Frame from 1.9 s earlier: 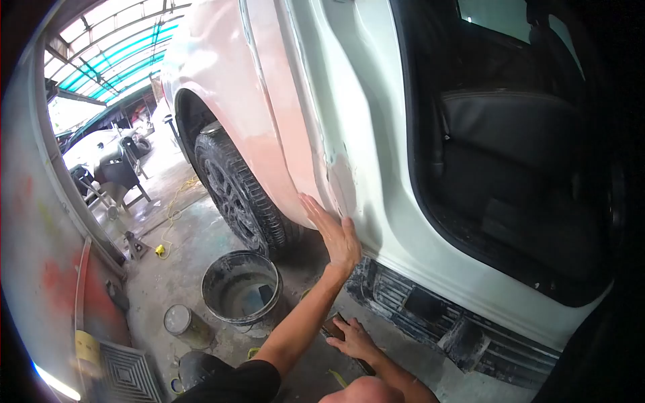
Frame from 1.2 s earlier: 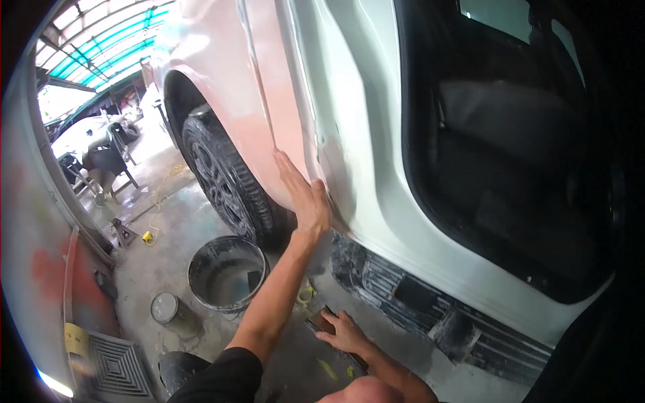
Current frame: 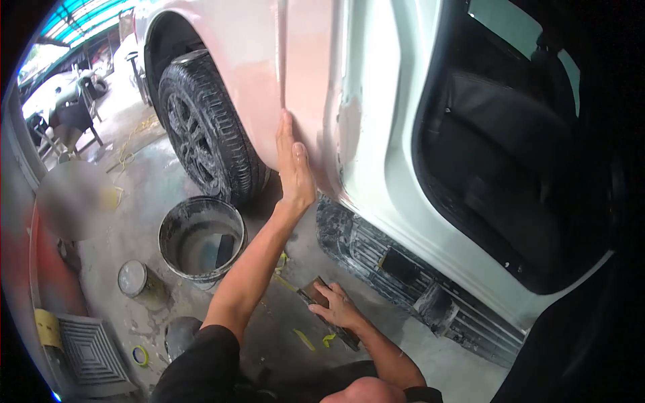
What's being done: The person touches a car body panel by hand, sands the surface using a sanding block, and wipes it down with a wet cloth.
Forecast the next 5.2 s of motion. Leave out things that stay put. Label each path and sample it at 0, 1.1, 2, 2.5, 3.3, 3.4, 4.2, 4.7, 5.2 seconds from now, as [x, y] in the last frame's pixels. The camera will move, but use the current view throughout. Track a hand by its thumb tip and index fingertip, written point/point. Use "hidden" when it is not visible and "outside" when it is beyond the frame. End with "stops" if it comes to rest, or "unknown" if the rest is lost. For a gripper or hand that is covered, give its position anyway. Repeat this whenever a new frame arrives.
long sanding block: [328, 310] [329, 308] [334, 316] [341, 323] [321, 308] [318, 307] [321, 311] stops
left hand: [299, 143]/[286, 114] [357, 146]/[305, 119] [320, 154]/[284, 114] [228, 271]/[223, 274] [297, 122]/[287, 116] [337, 98]/[338, 64] [329, 163]/[306, 114] [325, 195]/[313, 151] [341, 167]/[306, 120]
right hand: [309, 308]/[316, 285] [308, 310]/[316, 284] [313, 314]/[321, 289] [321, 325]/[333, 299] [303, 311]/[308, 285] [300, 312]/[305, 286] [304, 315]/[308, 288] stops

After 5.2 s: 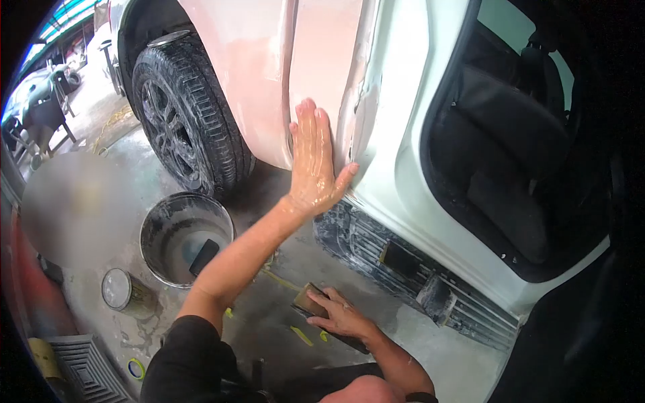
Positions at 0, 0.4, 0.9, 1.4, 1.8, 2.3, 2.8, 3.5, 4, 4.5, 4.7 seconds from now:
long sanding block: [326, 315] [333, 319] [337, 323] [369, 301] [341, 63] [315, 63] [328, 89] [327, 96] [302, 91] [327, 92] [317, 86]
left hand: [352, 163]/[317, 109] [351, 206]/[315, 170] [350, 154]/[293, 124] [337, 190]/[301, 158] [336, 192]/[298, 165] [338, 194]/[296, 164] [341, 198]/[297, 165] [335, 199]/[293, 163] [338, 202]/[296, 164] stops
right hand: [308, 322]/[309, 293] [314, 324]/[316, 294] [319, 327]/[321, 300] [357, 303]/[369, 270] [351, 94]/[302, 49] [327, 90]/[281, 59] [335, 119]/[288, 82] [334, 118]/[294, 87] [310, 112]/[270, 84] [331, 114]/[292, 82] [326, 111]/[283, 81]

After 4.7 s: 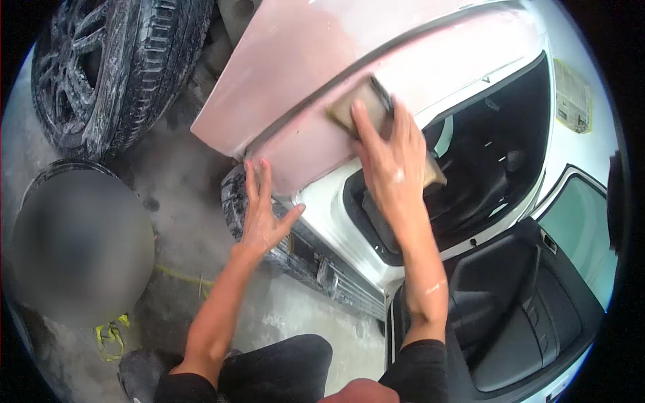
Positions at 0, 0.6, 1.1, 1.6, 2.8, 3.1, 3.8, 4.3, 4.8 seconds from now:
long sanding block: [384, 134] [439, 102] [405, 150] [425, 129] [457, 109] [465, 100] [450, 116] [455, 106] [421, 144]
right hand: [363, 146]/[356, 105] [412, 90]/[426, 55] [373, 145]/[382, 110] [393, 122]/[407, 80] [426, 95]/[450, 61] [438, 85]/[457, 52] [423, 109]/[439, 72] [424, 97]/[446, 63] [390, 141]/[404, 101]

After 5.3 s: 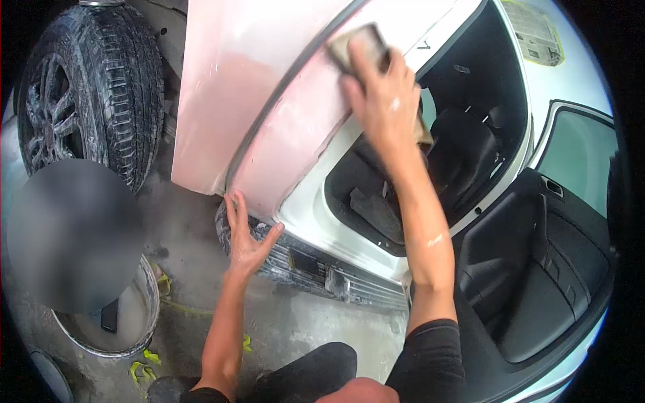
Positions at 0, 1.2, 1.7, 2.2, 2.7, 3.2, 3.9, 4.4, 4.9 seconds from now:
long sanding block: [379, 87] [343, 120] [352, 113] [353, 91] [346, 122] [370, 91] [350, 98] [352, 94] [356, 111]
right hand: [352, 85]/[352, 44] [315, 121]/[314, 81] [327, 109]/[320, 69] [325, 78]/[332, 40] [326, 109]/[317, 71] [341, 81]/[342, 37] [321, 95]/[321, 53] [325, 91]/[318, 50] [329, 108]/[324, 69]

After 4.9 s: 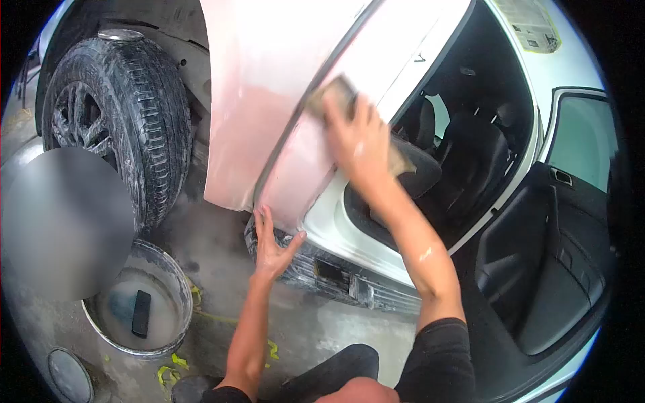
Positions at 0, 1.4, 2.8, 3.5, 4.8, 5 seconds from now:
long sanding block: [361, 129] [340, 147] [349, 148] [332, 163] [334, 154] [336, 156]
right hand: [338, 128]/[330, 95] [328, 153]/[308, 124] [331, 152]/[317, 123] [317, 164]/[297, 135] [320, 155]/[299, 129] [322, 157]/[304, 129]

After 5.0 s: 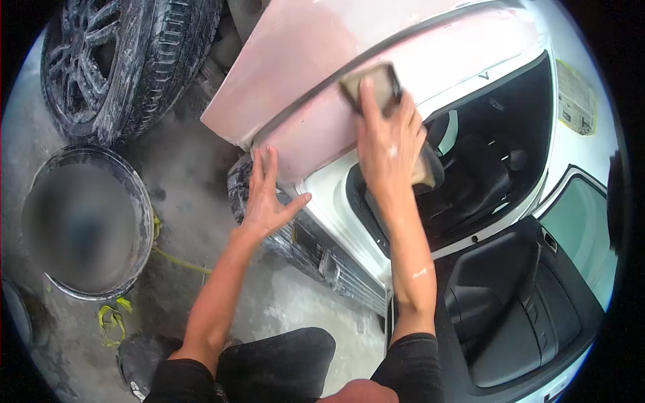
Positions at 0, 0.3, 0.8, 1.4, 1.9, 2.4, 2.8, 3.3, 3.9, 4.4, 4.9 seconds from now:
long sanding block: [388, 125] [405, 108] [406, 142] [272, 287] [261, 299] [265, 296] [260, 295] [259, 295] [269, 301] [276, 304] [305, 288]
blue cloth: hidden hidden [78, 230] [78, 230] [78, 230] [68, 242] [120, 260] [165, 193] [431, 79] [267, 152] [109, 152]
left hand: [308, 199]/[267, 146] [307, 198]/[270, 145] [306, 198]/[271, 144] [158, 161]/[144, 167] [107, 255]/[99, 247] [84, 257]/[75, 245] [113, 240]/[115, 249] [151, 194]/[149, 175] [401, 93]/[433, 88] [215, 159]/[241, 151] [105, 157]/[105, 140]
right hand: [369, 120]/[367, 81] [386, 102]/[387, 62] [384, 134]/[383, 100] [284, 259]/[266, 249] [253, 275]/[237, 269] [257, 272]/[242, 268] [255, 271]/[239, 265] [257, 273]/[239, 268] [266, 280]/[249, 281] [270, 281]/[253, 278] [298, 276]/[307, 249]

